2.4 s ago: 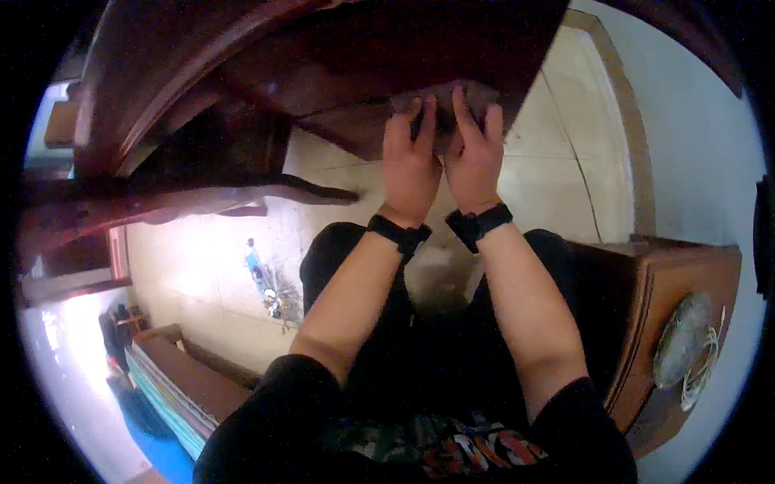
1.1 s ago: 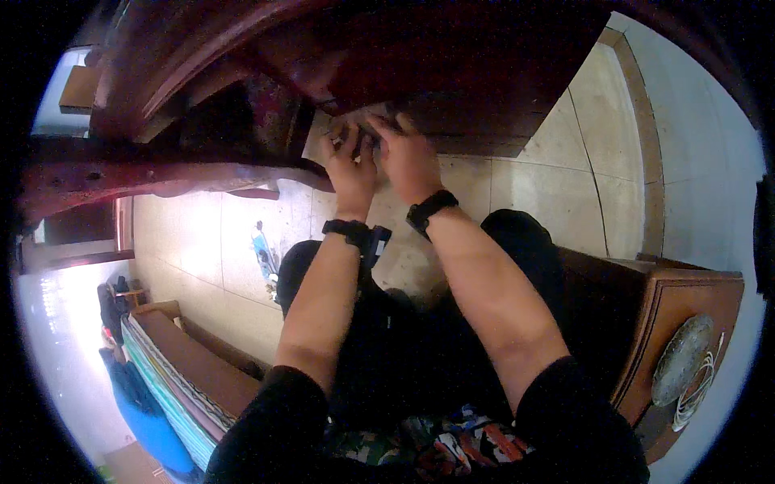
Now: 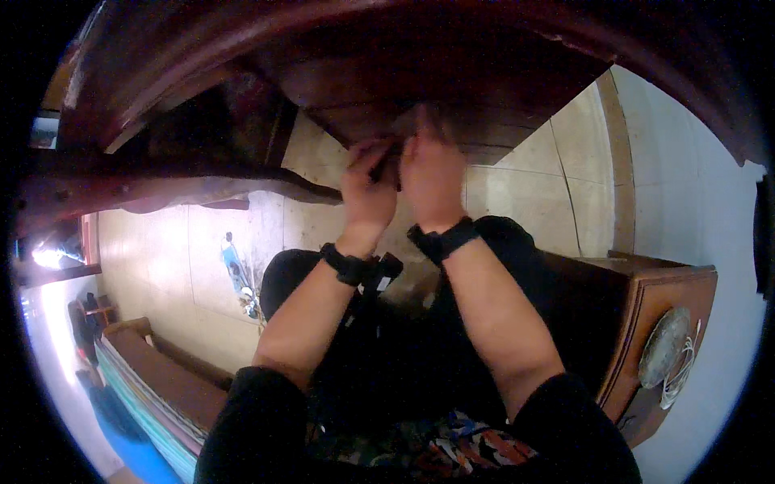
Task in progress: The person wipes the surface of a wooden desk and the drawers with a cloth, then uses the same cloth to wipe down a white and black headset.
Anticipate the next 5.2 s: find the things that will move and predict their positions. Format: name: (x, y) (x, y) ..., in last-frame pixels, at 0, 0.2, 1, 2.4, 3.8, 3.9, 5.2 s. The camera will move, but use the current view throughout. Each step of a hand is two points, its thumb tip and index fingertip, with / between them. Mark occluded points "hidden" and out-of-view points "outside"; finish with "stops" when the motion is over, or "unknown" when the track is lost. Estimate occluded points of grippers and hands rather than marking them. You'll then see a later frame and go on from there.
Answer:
brown cleaning cloth: (402, 133) (367, 137) (519, 133) (484, 153) (354, 144) (348, 137) (426, 133)
left hand: (391, 155)/(387, 136) (361, 155)/(351, 136) (510, 159)/(522, 121) (464, 176)/(467, 142) (345, 161)/(344, 134) (325, 135)/(324, 118) (401, 119)/(396, 115)
right hand: (412, 137)/(420, 104) (392, 132)/(399, 99) (536, 136)/(549, 120) (501, 142)/(502, 144) (371, 126)/(386, 131) (367, 115)/(383, 121) (453, 113)/(467, 119)

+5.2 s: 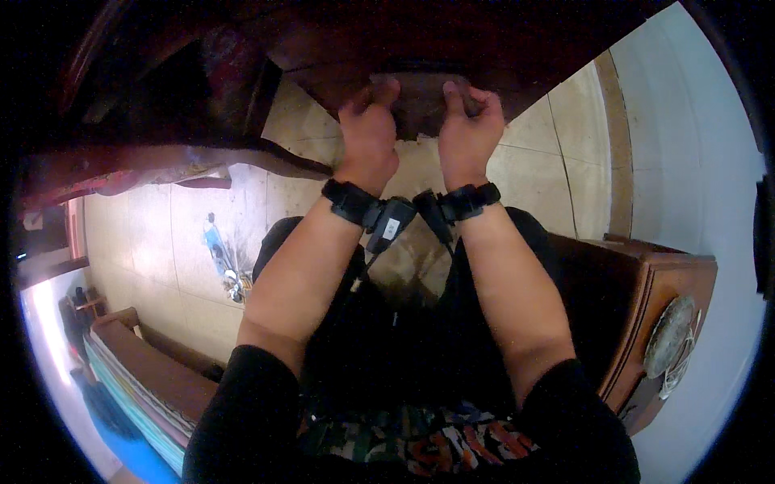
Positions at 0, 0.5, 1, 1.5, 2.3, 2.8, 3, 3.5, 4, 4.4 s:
brown cleaning cloth: (421, 102) (388, 107) (367, 107) (490, 123) (406, 132) (383, 139) (376, 143) (379, 148) (405, 136) (395, 139)
left hand: (395, 86)/(389, 84) (365, 104)/(361, 94) (345, 107)/(340, 102) (476, 109)/(474, 105) (381, 151)/(380, 130) (355, 157)/(353, 132) (357, 153)/(357, 132) (379, 153)/(384, 138) (385, 146)/(382, 128) (386, 144)/(384, 123)
right hand: (450, 81)/(465, 89) (412, 90)/(428, 95) (386, 89)/(403, 91) (519, 107)/(528, 108) (424, 116)/(435, 114) (395, 122)/(407, 126) (391, 124)/(402, 128) (404, 164)/(408, 148) (411, 156)/(431, 129) (419, 152)/(430, 137)

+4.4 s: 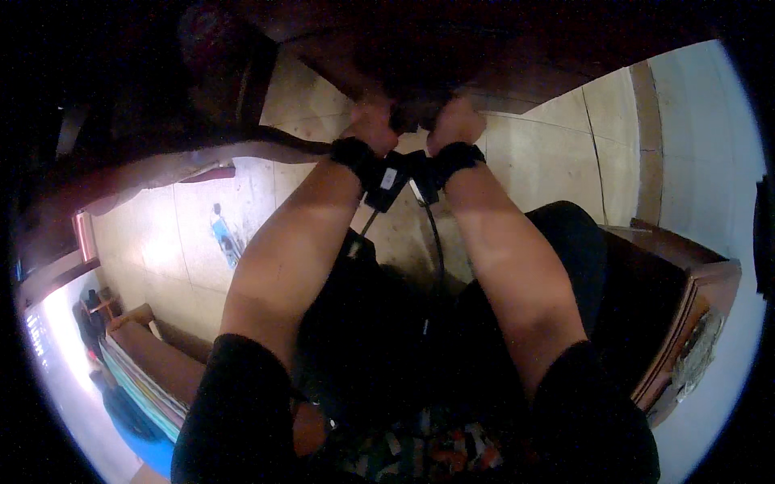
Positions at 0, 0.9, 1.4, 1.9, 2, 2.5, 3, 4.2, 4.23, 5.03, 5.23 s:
brown cleaning cloth: (414, 111) (444, 126) (441, 120) (380, 103) (386, 95) (496, 98) (542, 104) (485, 122) (478, 121) (490, 97) (497, 100)
left hand: (406, 117)/(402, 94) (433, 133)/(442, 121) (427, 124)/(434, 111) (369, 109)/(368, 106) (371, 104)/(371, 100) (469, 115)/(468, 92) (508, 127)/(512, 102) (477, 133)/(475, 127) (469, 133)/(466, 127) (458, 103)/(449, 84) (487, 109)/(474, 88)
right hand: (441, 125)/(452, 108) (459, 128)/(468, 118) (458, 129)/(457, 115) (402, 116)/(395, 108) (411, 112)/(405, 104) (513, 119)/(520, 100) (551, 118)/(555, 101) (490, 136)/(496, 124) (484, 136)/(490, 123) (510, 121)/(513, 108) (517, 122)/(522, 111)

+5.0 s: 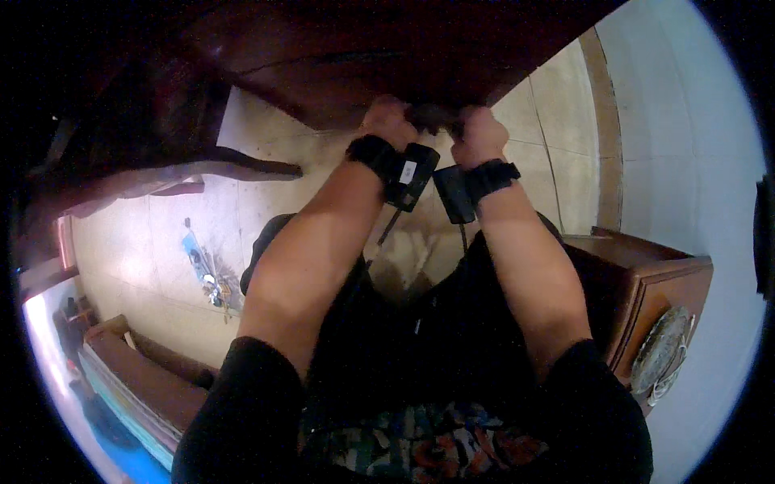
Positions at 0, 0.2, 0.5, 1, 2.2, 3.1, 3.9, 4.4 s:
brown cleaning cloth: (434, 117) (438, 120) (407, 121) (316, 121) (448, 136) (480, 127) (340, 128) (259, 5)
left hand: (404, 124)/(397, 106) (425, 129)/(415, 109) (396, 131)/(394, 117) (307, 134)/(303, 122) (436, 148)/(441, 133) (459, 138)/(453, 130) (334, 131)/(324, 114) (209, 21)/(218, 11)
right hand: (450, 139)/(455, 126) (460, 140)/(466, 128) (436, 142)/(434, 129) (342, 134)/(343, 124) (466, 139)/(466, 127) (471, 150)/(471, 140) (353, 132)/(346, 125) (268, 9)/outside

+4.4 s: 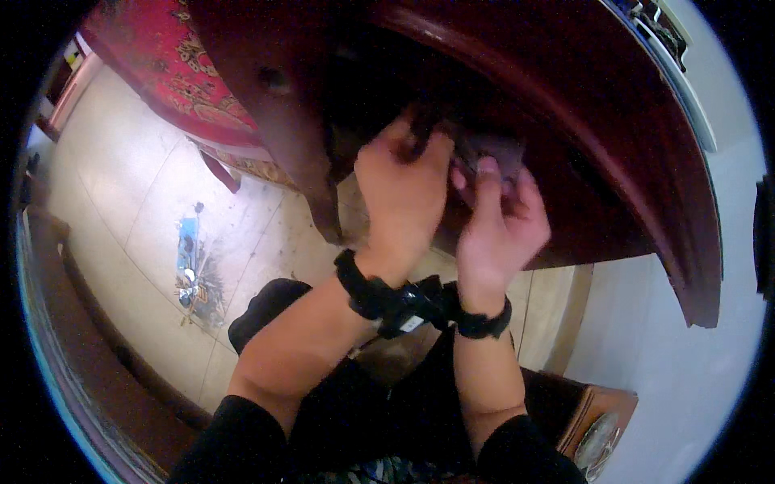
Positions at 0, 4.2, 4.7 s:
brown cleaning cloth: (477, 148) (230, 195) (335, 301)
carved wooden chair with floral upholstery: (236, 85) (34, 213) hidden
right hand: (486, 161)/(484, 149) (249, 218)/(252, 182) (336, 348)/(339, 312)

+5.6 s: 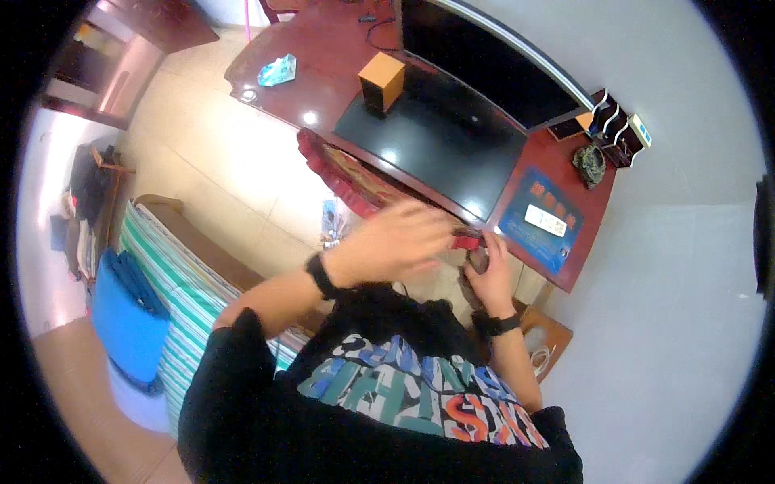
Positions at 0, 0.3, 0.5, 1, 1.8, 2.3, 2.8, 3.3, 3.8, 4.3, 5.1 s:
brown cleaning cloth: (476, 269) (461, 277) (445, 280) (436, 290) (388, 375) (388, 400) (406, 412) (363, 411) (328, 392) (310, 396) (293, 405)
carved wooden chair with floral upholstery: (375, 194) (381, 193) (380, 199) (377, 219) (347, 310) (342, 326) (338, 306) (332, 296) (330, 302) (331, 296) (347, 291)
left hand: (428, 257)/(444, 227) (337, 200)/(360, 172) (346, 195)/(363, 181) (344, 208)/(354, 200) (297, 306)/(304, 301) (297, 342)/(296, 337) (258, 310)/(287, 307) (283, 309)/(301, 309) (268, 288)/(290, 290) (262, 312)/(293, 316) (362, 179)/(382, 163)
right hand: (466, 263)/(486, 227) (447, 261)/(467, 228) (442, 254)/(459, 228) (439, 262)/(448, 245) (389, 355)/(396, 341) (390, 383)/(399, 368) (414, 405)/(441, 401) (389, 397)/(376, 399) (349, 384)/(340, 380) (333, 391)/(336, 408) (330, 410)/(330, 426)

